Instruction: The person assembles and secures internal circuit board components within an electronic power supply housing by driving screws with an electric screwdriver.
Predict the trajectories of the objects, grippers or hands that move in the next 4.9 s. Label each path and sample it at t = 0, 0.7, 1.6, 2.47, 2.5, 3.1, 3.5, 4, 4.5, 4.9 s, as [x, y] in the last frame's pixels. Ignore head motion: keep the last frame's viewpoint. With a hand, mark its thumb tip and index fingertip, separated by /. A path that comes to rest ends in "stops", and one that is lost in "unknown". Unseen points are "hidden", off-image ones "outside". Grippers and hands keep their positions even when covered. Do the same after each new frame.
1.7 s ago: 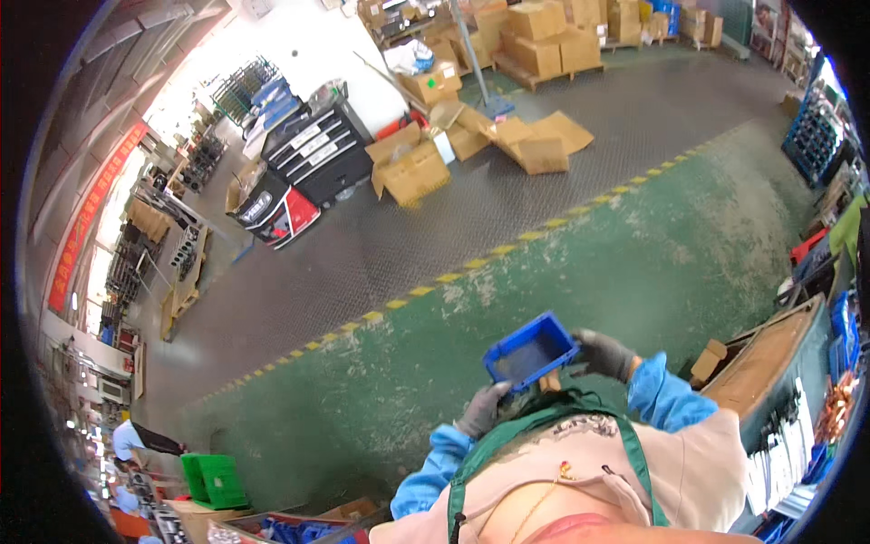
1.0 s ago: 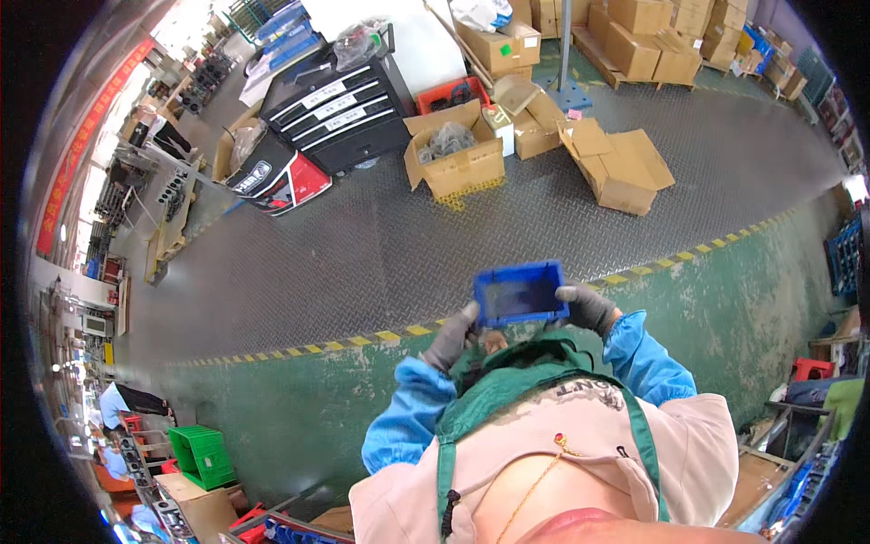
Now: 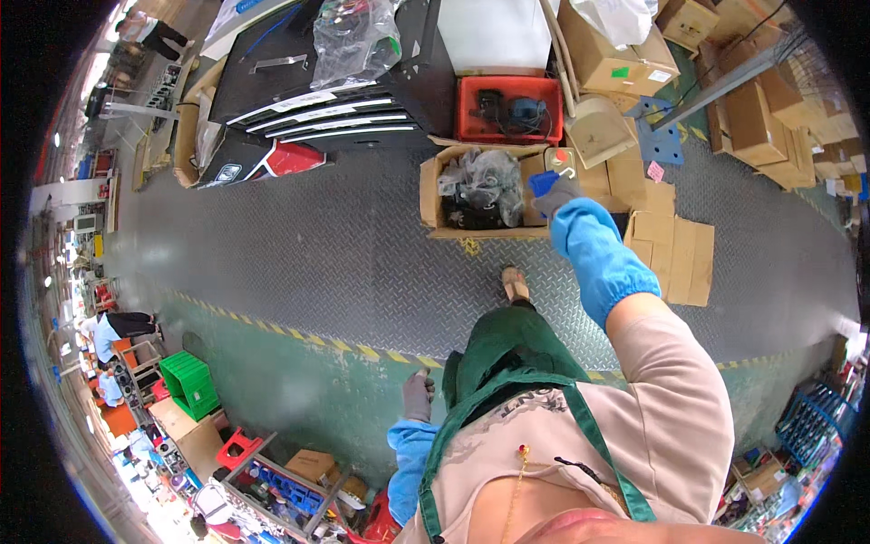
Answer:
blue plastic parts bin: [545, 182] [610, 282] [407, 508] outside outside outside outside outside outside outside
left hand: [422, 369]/[429, 370] [404, 318]/[405, 322] [526, 492]/[532, 490] outside outside outside outside outside outside outside
right hand: [536, 199]/[552, 194] [607, 301]/[620, 305] [410, 521]/[398, 516] outside outside outside outside outside outside outside

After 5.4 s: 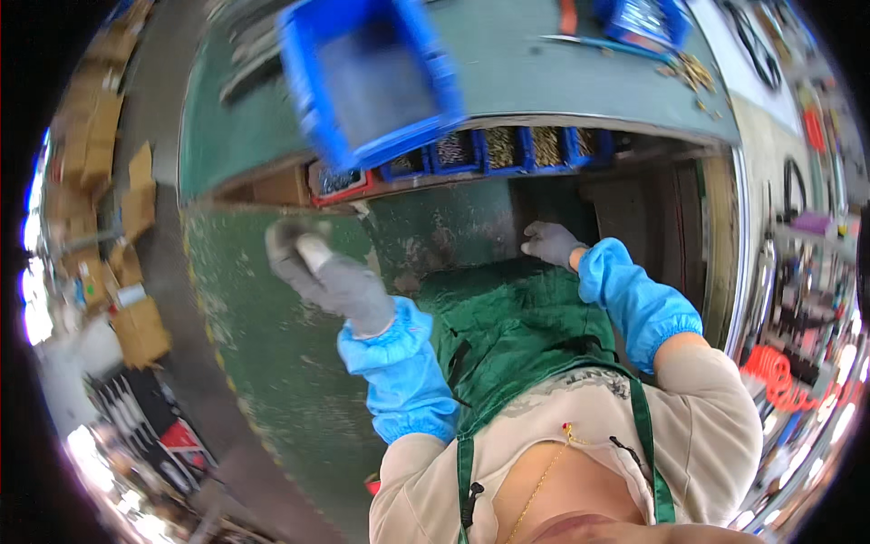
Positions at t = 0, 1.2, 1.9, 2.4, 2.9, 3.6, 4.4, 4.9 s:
clear plastic bag of brass screws: hidden hidden [495, 181] [483, 184] [473, 185] [480, 213] [528, 261] [737, 234]
red plastic crate: hidden [457, 182] [474, 202] stops
left hand: [310, 237]/[286, 221] [401, 201]/[404, 191] [396, 192]/[397, 185] [428, 188]/[432, 186] [489, 192]/[480, 197] [502, 222]/[507, 218] [574, 286]/[579, 284] [305, 198]/[265, 202]
right hand: [524, 249]/[525, 237] [489, 162]/[492, 161] [528, 198]/[525, 192] [488, 210]/[489, 211] [485, 212]/[488, 210] [502, 247]/[496, 247] [576, 329]/[569, 336] [858, 242]/[797, 193]

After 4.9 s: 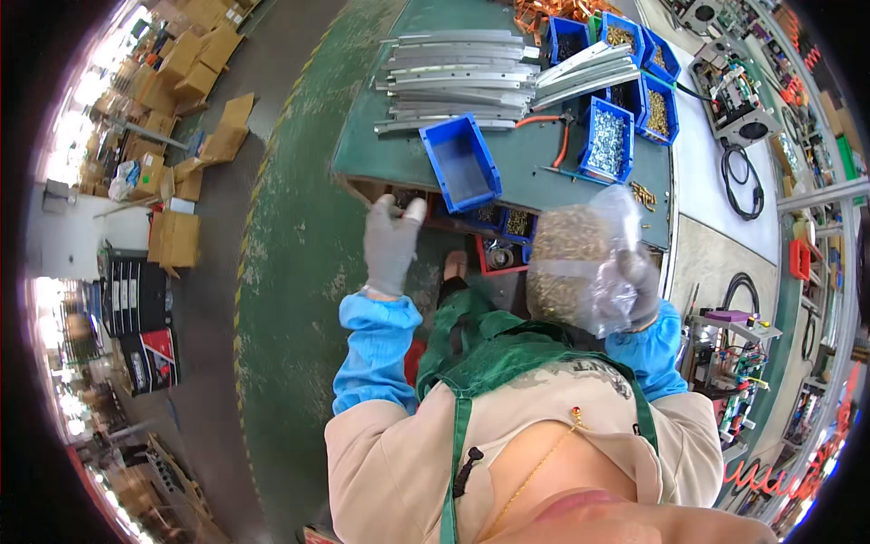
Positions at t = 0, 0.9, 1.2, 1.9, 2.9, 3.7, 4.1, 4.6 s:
blue plastic parts bin: [459, 163] [455, 153] [474, 128] [459, 152] [670, 145] [656, 157] [660, 166] [664, 157]
clear plastic bag of brass screws: [580, 265] [546, 163] [547, 162] [537, 177] [535, 191] stops
left hand: [424, 203]/[399, 197] [433, 156]/[422, 131] [487, 158]/[472, 112] [445, 143]/[431, 128] [659, 136]/[646, 124] [645, 155]/[631, 136] [647, 127]/[633, 116] [569, 156]/[555, 135]
right hand: [627, 259]/[596, 242] [588, 129]/[573, 145] [589, 124]/[573, 147] [573, 166]/[580, 155] [626, 208]/[627, 189] [647, 211]/[649, 204] [672, 183]/[675, 180] [675, 177]/[680, 177]

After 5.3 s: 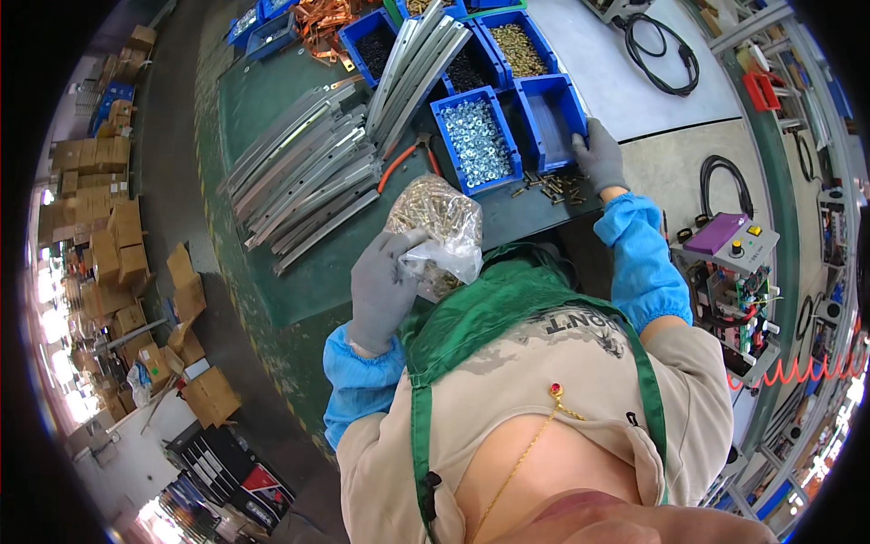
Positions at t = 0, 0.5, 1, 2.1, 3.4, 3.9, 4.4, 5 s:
clear plastic bag of brass screws: [436, 234] [400, 228] [432, 231] [608, 169] [614, 137] [617, 142] [622, 145] [627, 150]
left hand: [413, 265]/[422, 237] [346, 228]/[349, 224] [392, 201]/[378, 175] [729, 38]/[717, 59] [559, 48]/[563, 56] [563, 54]/[568, 59] [562, 60]/[567, 61] [571, 66]/[575, 69]
right hand: [574, 134]/[586, 125] [426, 220]/[405, 160] [418, 190]/[413, 172] [663, 233]/[626, 163] [641, 158]/[663, 130] [644, 163]/[668, 141] [661, 166]/[686, 139] [671, 177]/[692, 154]

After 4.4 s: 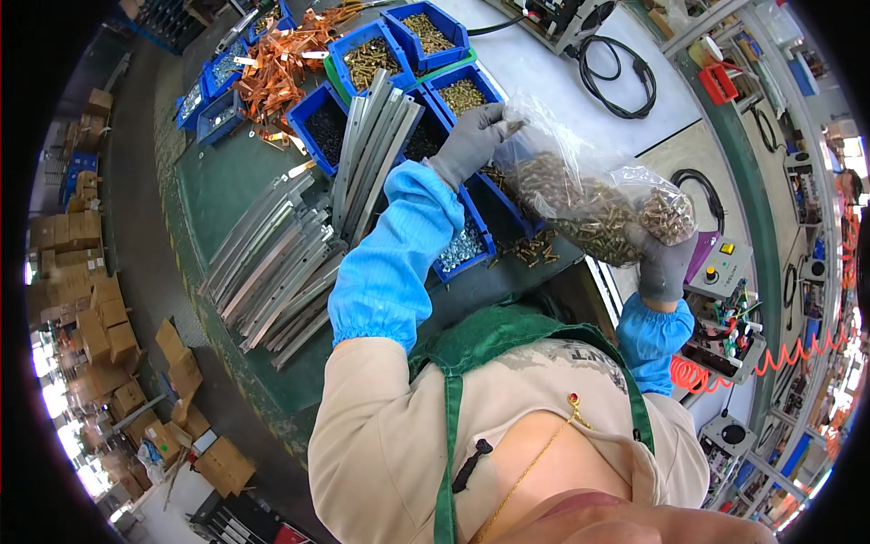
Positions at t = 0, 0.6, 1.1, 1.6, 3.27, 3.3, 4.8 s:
clear plastic bag of brass screws: [589, 194] [594, 198] [590, 212] [586, 206] [368, 309] [363, 309] [456, 292]
left hand: [521, 123]/[526, 120] [531, 131]/[535, 131] [577, 156]/[577, 153] [604, 153]/[599, 147] [430, 374]/[431, 364] [398, 384]/[391, 375] [432, 322]/[431, 317]
right hand: [632, 232]/[655, 194] [641, 236]/[661, 204] [635, 251]/[649, 227] [630, 248]/[643, 221] [425, 345]/[417, 314] [423, 344]/[415, 314] [475, 297]/[472, 293]

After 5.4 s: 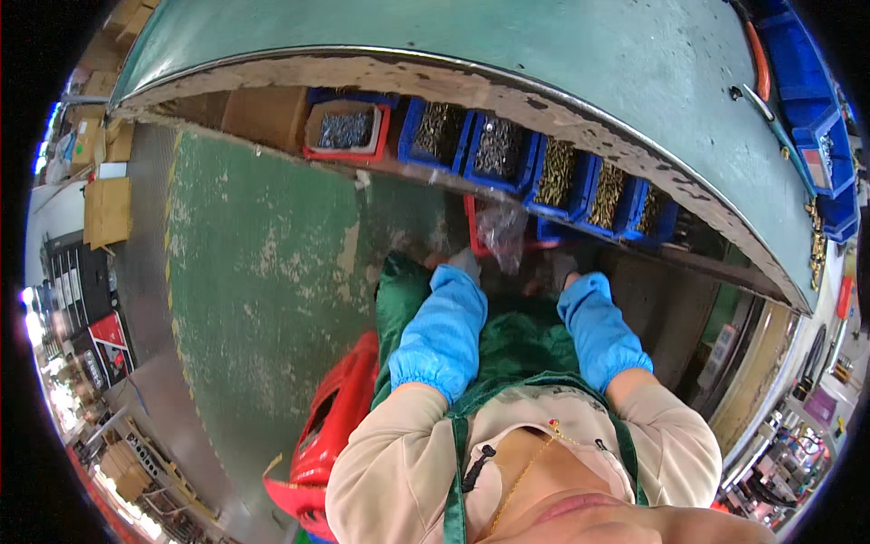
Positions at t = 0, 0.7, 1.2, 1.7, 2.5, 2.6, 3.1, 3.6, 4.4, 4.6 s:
power screwdriver with orange coiled hose: hidden hidden hidden [754, 451] [754, 451] [754, 451] [757, 441] [747, 433] [722, 533] [735, 531]
left hand: [476, 252]/[473, 247] [492, 238]/[489, 224] [501, 205]/[500, 203] [494, 246]/[495, 246] [826, 316]/[842, 291] [837, 277]/[853, 260] [821, 222]/[832, 222] [769, 411]/[788, 393] [746, 495]/[733, 474] [774, 462]/[770, 435]
right hand: [553, 270]/[551, 269] [560, 231]/[561, 229] [574, 210]/[578, 208] [536, 284]/[538, 270] [737, 423]/[716, 441] [739, 431]/[715, 442] [733, 449]/[739, 454] [720, 443]/[734, 441] outside/[693, 515] outside/[706, 516]

